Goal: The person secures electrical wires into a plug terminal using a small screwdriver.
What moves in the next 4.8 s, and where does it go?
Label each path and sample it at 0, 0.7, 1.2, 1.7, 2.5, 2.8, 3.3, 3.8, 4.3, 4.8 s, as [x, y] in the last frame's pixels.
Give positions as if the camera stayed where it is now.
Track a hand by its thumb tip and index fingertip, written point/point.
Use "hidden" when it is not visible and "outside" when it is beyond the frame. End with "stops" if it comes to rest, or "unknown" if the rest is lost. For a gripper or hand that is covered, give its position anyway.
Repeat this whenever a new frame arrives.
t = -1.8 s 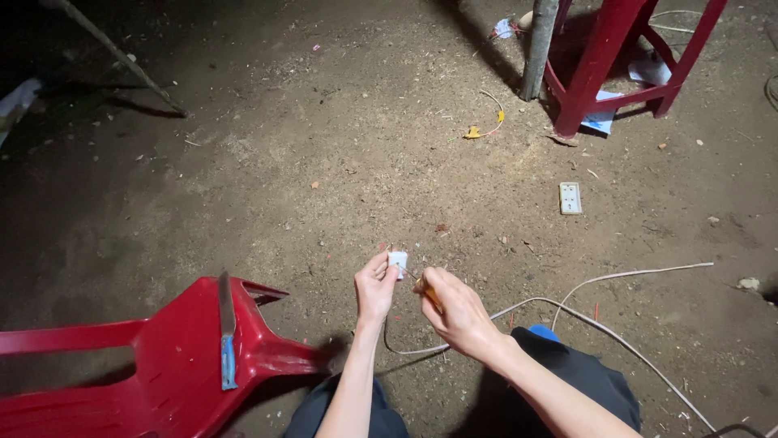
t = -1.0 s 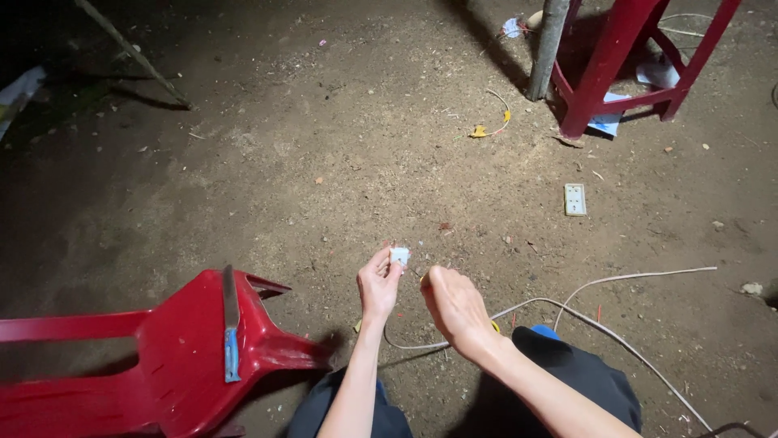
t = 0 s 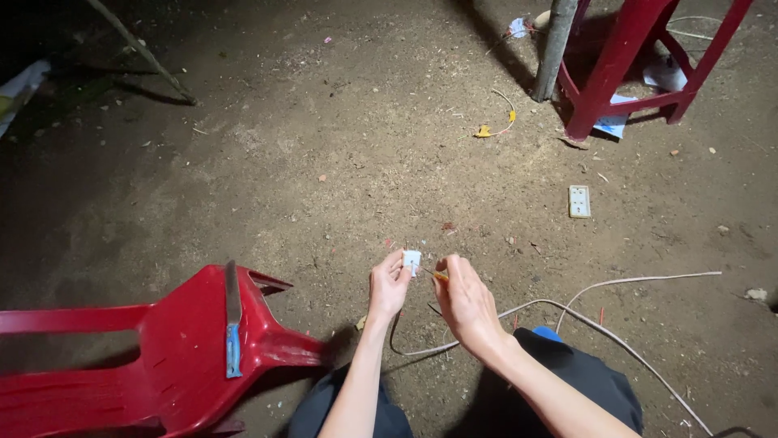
yellow and red screwdriver: [440, 276] [434, 280] [437, 275] [437, 278] [438, 280] [435, 285] [428, 289] [444, 275] stops
left hand: [407, 271]/[406, 251] [411, 268]/[410, 253] [410, 265]/[409, 255] [406, 266]/[404, 255] [408, 266]/[408, 254] [403, 263]/[403, 252] [396, 260]/[396, 249] [406, 266]/[403, 251] stops
right hand: [436, 281]/[439, 271] [436, 288]/[430, 274] [427, 276]/[431, 256] [437, 283]/[432, 268] [426, 280]/[427, 275] [427, 282]/[422, 279] [421, 291]/[420, 290] [432, 272]/[431, 260] [431, 281]/[433, 270] [435, 284]/[438, 268]

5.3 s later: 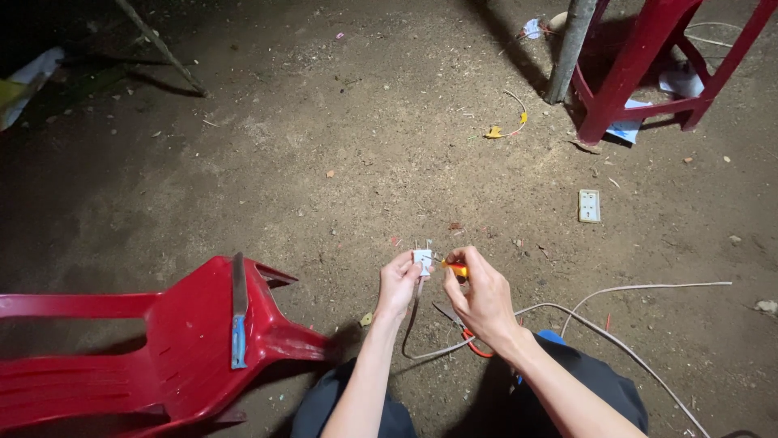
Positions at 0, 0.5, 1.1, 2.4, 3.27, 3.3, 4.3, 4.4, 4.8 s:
white two-pin plug with cord: [422, 259] [420, 258] [421, 255] [529, 201] [718, 209] [718, 211] [775, 261] [774, 259] [759, 231]
yellow and red screwdriver: [456, 269] [464, 257] [478, 261] [550, 223] [734, 238] [736, 240] [762, 291] [764, 296] outside
left hand: [418, 264]/[415, 249] [417, 264]/[414, 248] [417, 262]/[414, 244] [432, 251]/[422, 225] [407, 319]/[411, 313] [410, 323]/[413, 317] [415, 339]/[414, 334] [417, 340]/[416, 337] [416, 325]/[414, 321]
right hand: [449, 272]/[451, 263] [455, 259]/[458, 253] [464, 256]/[471, 256] [523, 211]/[529, 208] [716, 221]/[711, 227] [719, 222]/[713, 227] outside [776, 279]/[774, 274] [755, 252]/[753, 246]

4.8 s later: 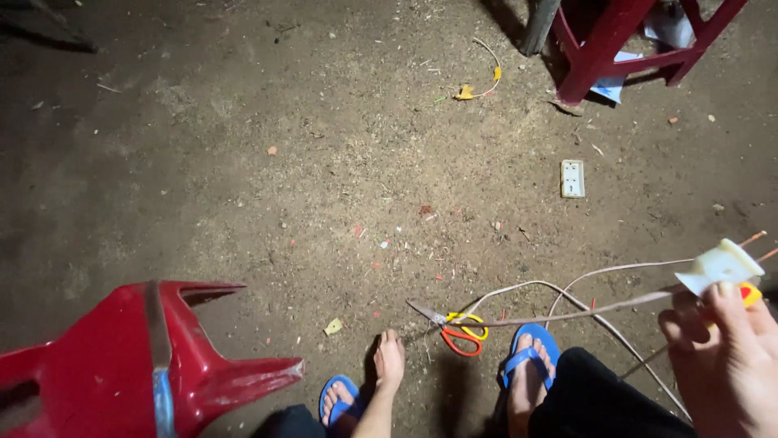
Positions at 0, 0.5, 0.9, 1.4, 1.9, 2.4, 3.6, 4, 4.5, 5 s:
white two-pin plug with cord: [722, 266] [506, 255] [439, 269] [432, 268] [429, 270] [433, 263] [426, 261] [433, 264] [432, 275] [421, 265]
yellow and red screwdriver: [746, 294] [528, 273] [461, 278] [453, 275] [449, 277] [456, 271] [481, 254] [459, 265] [454, 271] [497, 248]
left hand: [399, 339]/[397, 334] [398, 250]/[395, 245] [430, 267]/[428, 260] [427, 267]/[429, 262] [426, 274]/[434, 269] [424, 265]/[417, 251] [425, 266]/[423, 257] [431, 276]/[433, 259] [429, 287]/[432, 273] [417, 269]/[415, 264]
right hand: [718, 289]/[717, 281] [501, 272]/[502, 268] [443, 275]/[445, 282] [434, 272]/[439, 283] [430, 274]/[435, 284] [437, 266]/[442, 278] [465, 253]/[461, 251] [435, 276]/[437, 263] [438, 276]/[438, 274] [492, 238]/[482, 235]

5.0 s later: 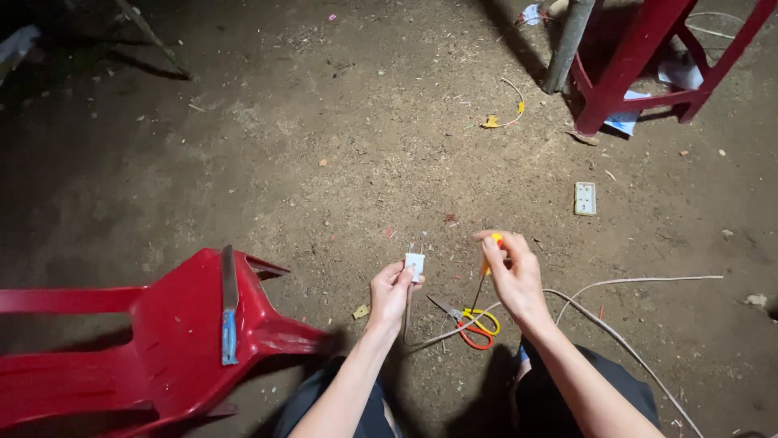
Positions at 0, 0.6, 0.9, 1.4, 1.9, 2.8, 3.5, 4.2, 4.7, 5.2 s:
white two-pin plug with cord: [415, 265] [422, 268] [422, 269] [418, 268] [402, 257] [400, 255] [403, 254] [404, 255] [405, 254] [395, 249]
yellow and red screwdriver: [491, 253] [463, 262] [458, 263] [450, 270] [445, 274] [445, 272] [454, 273] [450, 269] [448, 271] [443, 270]
left hand: [410, 269]/[409, 264] [416, 270]/[416, 265] [418, 271]/[418, 266] [415, 272]/[412, 265] [401, 266]/[396, 258] [397, 263]/[394, 255] [402, 263]/[396, 255] [402, 264]/[398, 256] [402, 263]/[398, 255] [393, 259]/[391, 252]
right hand: [488, 242]/[477, 239] [452, 261]/[454, 257] [447, 263]/[449, 259] [442, 270]/[452, 268] [442, 278]/[456, 281] [438, 278]/[447, 271] [441, 272]/[461, 279] [451, 277]/[457, 263] [442, 277]/[450, 268] [441, 277]/[451, 277]

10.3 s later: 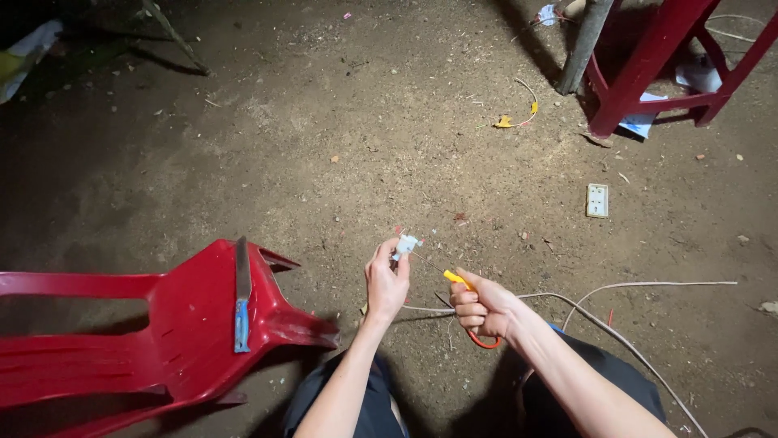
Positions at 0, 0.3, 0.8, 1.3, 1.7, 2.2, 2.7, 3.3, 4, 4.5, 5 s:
yellow and red screwdriver: [456, 279] [450, 274] [457, 274] [461, 273] [460, 274] [465, 274] [469, 274] [472, 274] [470, 274] stops
right hand: [456, 270]/[465, 288] [452, 267]/[449, 282] [450, 279]/[458, 273] [450, 276]/[459, 273] [450, 278]/[456, 271] [455, 270]/[459, 277] [456, 271]/[461, 272] [458, 270]/[465, 271] [455, 271]/[462, 272] [452, 273]/[460, 274] [447, 270]/[458, 280]

